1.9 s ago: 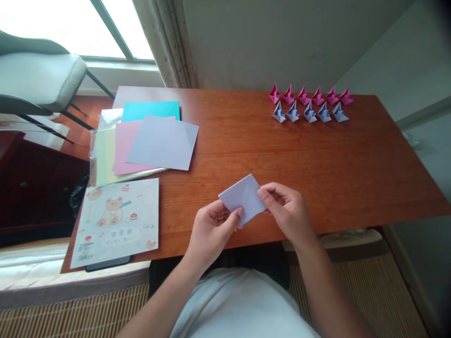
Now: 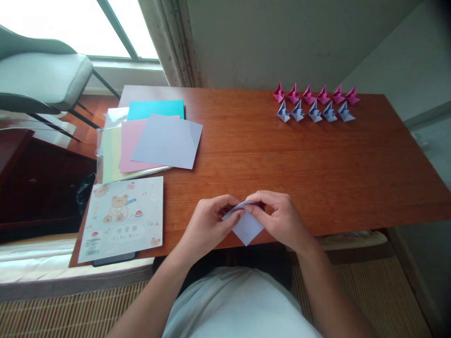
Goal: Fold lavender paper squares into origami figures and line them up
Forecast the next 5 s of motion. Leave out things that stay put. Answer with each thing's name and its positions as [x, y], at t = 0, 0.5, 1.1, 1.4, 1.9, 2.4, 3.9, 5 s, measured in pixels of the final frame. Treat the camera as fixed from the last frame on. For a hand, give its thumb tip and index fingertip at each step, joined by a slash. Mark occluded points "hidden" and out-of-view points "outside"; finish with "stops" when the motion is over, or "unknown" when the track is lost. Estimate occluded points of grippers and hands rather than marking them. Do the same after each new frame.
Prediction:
folded lavender origami paper: [246, 223] [250, 205] [250, 210] [245, 204] [241, 200] stops
left hand: [244, 212]/[244, 216] [256, 220]/[254, 220] [241, 201]/[243, 202] [234, 198]/[235, 199] [225, 196]/[230, 189] [228, 207]/[239, 200] [240, 209]/[245, 202] [240, 203]/[245, 202]
right hand: [245, 206]/[243, 211] [260, 191]/[257, 196] [248, 195]/[245, 195] [255, 192]/[252, 195] [253, 191]/[252, 197] [253, 205]/[250, 193] [254, 214]/[250, 201] [261, 198]/[257, 200]

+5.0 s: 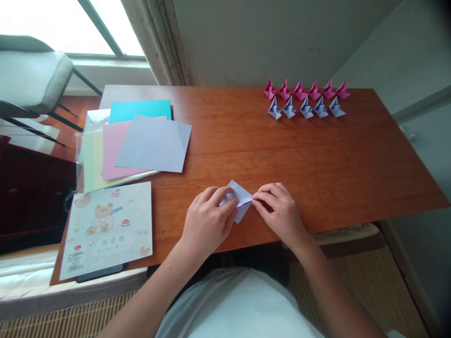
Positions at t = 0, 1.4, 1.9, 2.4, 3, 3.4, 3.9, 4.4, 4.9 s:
left hand: [233, 206]/[239, 204] [208, 206]/[213, 205] [235, 198]/[234, 199] [232, 196]/[232, 199] [228, 194]/[233, 182] [227, 194]/[233, 183] [229, 192]/[234, 184] [238, 216]/[244, 197] [239, 213]/[241, 195]
right hand: [255, 199]/[250, 201] [248, 199]/[242, 200] [247, 196]/[241, 198] [252, 197]/[245, 197] [242, 192]/[243, 197] [240, 190]/[245, 197] stops

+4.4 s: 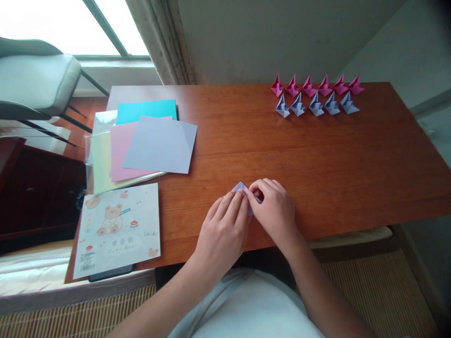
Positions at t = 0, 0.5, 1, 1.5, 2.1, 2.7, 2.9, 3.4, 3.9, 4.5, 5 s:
left hand: [245, 218]/[250, 199] [246, 215]/[248, 196] [246, 215]/[246, 197] [246, 215]/[246, 196] [245, 216]/[246, 197] [245, 217]/[246, 197] [245, 216]/[246, 196] [249, 222]/[247, 199] [262, 232]/[250, 201] [267, 236]/[251, 202] [277, 248]/[260, 202]
right hand: [247, 190]/[251, 198] [247, 190]/[251, 197] [251, 192]/[245, 188] [242, 183]/[244, 178] [242, 181]/[247, 182] stops

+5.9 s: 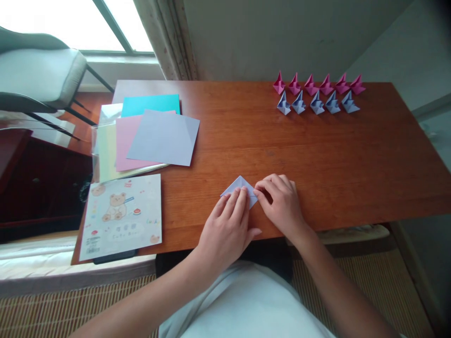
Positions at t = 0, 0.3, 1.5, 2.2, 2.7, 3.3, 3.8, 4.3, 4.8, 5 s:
left hand: [260, 230]/[249, 196] [239, 226]/[228, 196] [242, 221]/[241, 199] [241, 219]/[242, 200] [240, 219]/[242, 199] [241, 218]/[243, 200] stops
right hand: [255, 190]/[257, 193] [255, 191]/[257, 193] [254, 196]/[260, 198] [255, 192]/[261, 194] [252, 191]/[263, 199] [254, 193]/[262, 197] [252, 195]/[261, 196] [252, 196]/[261, 199] stops

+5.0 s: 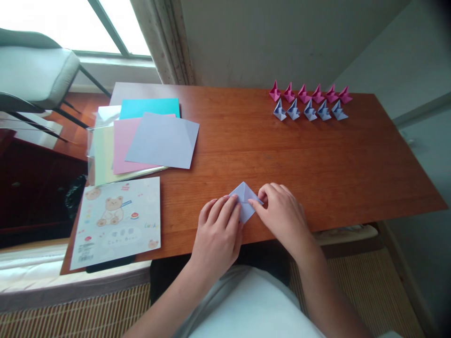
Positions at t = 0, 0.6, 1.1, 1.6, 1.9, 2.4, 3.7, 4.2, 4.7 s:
folded lavender origami paper: [245, 202] [244, 194] [236, 190] [246, 208] [246, 213] [242, 200] [242, 200] [243, 200] [242, 196]
left hand: [239, 223]/[244, 206] [239, 219]/[245, 203] [235, 201]/[237, 205] [241, 214]/[234, 225] [234, 211]/[236, 210] [232, 206]/[246, 196] [223, 214]/[245, 199] [234, 209]/[245, 199] [242, 213]/[246, 204]
right hand: [252, 199]/[261, 203] [257, 199]/[255, 195] [243, 220]/[231, 216] [265, 201]/[262, 187] [256, 202]/[252, 203] [252, 193]/[249, 194] [255, 212]/[250, 207] [257, 212]/[251, 206] [256, 205]/[250, 205]

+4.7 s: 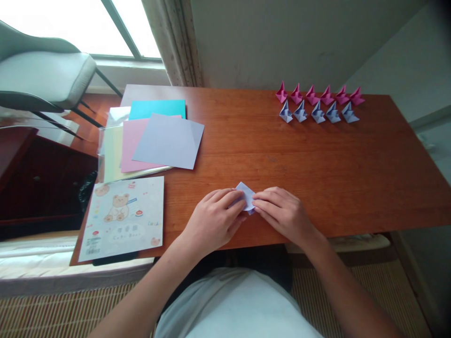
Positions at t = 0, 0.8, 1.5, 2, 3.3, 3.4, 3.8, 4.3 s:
left hand: [244, 215]/[248, 206] [243, 206]/[247, 204] [244, 208]/[247, 207] [243, 199]/[244, 200] [229, 194]/[232, 192] [230, 193]/[231, 194] [229, 194]/[235, 192] [234, 196]/[244, 187]
right hand: [259, 208]/[252, 207] [259, 207]/[246, 187] [260, 206]/[253, 204] [256, 199]/[252, 198] [250, 190]/[256, 199] stops

